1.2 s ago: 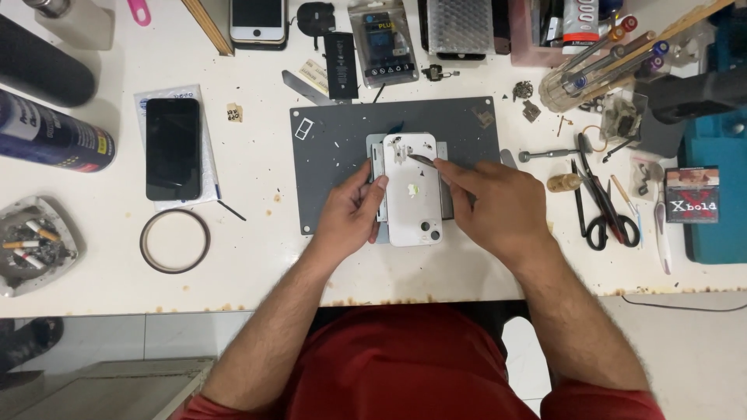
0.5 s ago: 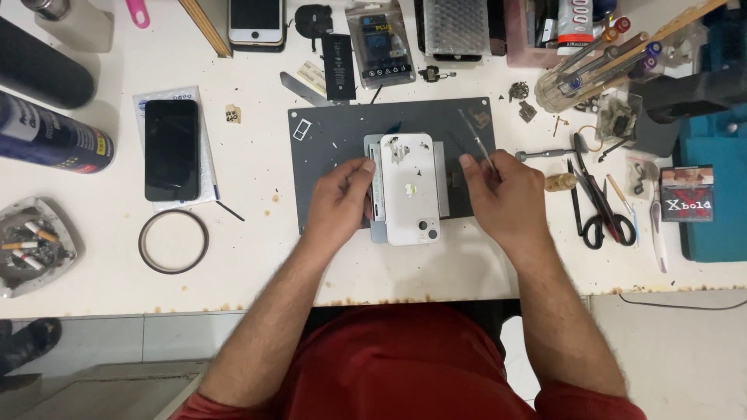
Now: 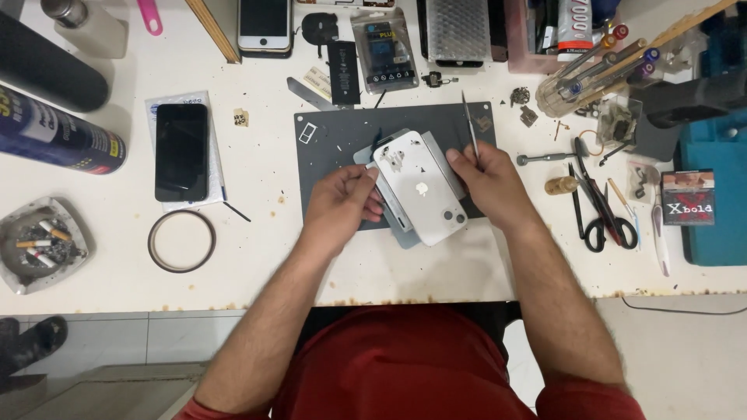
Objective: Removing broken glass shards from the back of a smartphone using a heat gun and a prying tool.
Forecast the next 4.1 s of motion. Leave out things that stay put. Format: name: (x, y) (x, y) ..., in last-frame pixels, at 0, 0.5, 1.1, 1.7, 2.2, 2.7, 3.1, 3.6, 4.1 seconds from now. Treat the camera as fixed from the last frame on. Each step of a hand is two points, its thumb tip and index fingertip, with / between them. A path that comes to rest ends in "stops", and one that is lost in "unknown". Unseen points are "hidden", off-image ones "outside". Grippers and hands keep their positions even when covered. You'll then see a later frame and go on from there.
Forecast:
white smartphone with cracked back: (420, 188) (423, 181) (424, 182) (424, 181) (423, 181) (426, 182) (430, 174) (423, 170) (423, 170)
gray metal phone clamp: (414, 189) (415, 183) (417, 182) (417, 182) (415, 183) (419, 182) (421, 178) (413, 172) (413, 172)
metal scalpel prying tool: (472, 131) (454, 115) (424, 181) (423, 175) (450, 172) (468, 233) (487, 200) (456, 187) (430, 168)
left hand: (374, 174)/(372, 175) (379, 190)/(388, 199) (391, 191)/(397, 203) (392, 191)/(397, 203) (393, 191)/(398, 202) (385, 185)/(389, 201) (400, 206)/(402, 230) (327, 228)/(342, 214) (322, 254)/(311, 248)
right hand: (454, 155)/(464, 175) (463, 121)/(466, 149) (432, 198)/(428, 185) (436, 195)/(427, 178) (437, 183)/(450, 178) (442, 251)/(466, 269) (454, 218)/(469, 236) (472, 197)/(467, 190) (465, 165)/(442, 167)

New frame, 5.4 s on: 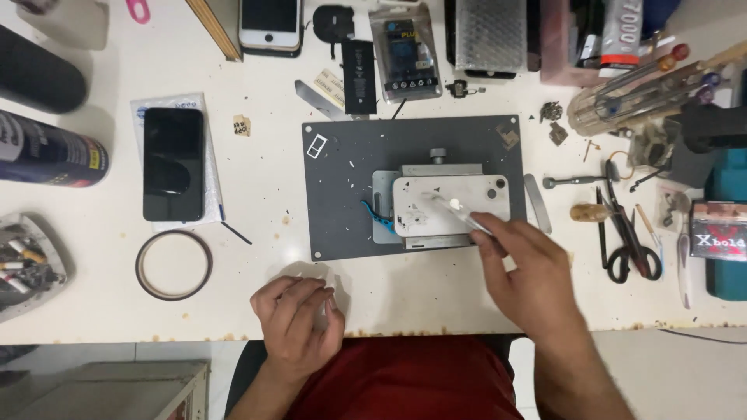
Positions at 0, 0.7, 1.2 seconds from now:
metal scalpel prying tool: (467, 219) (448, 228) (443, 230)
left hand: (326, 296)/(329, 295) (412, 242)/(413, 246) (419, 240)/(429, 252)
right hand: (475, 237)/(473, 215) (467, 255)/(453, 233) (461, 266)/(446, 232)

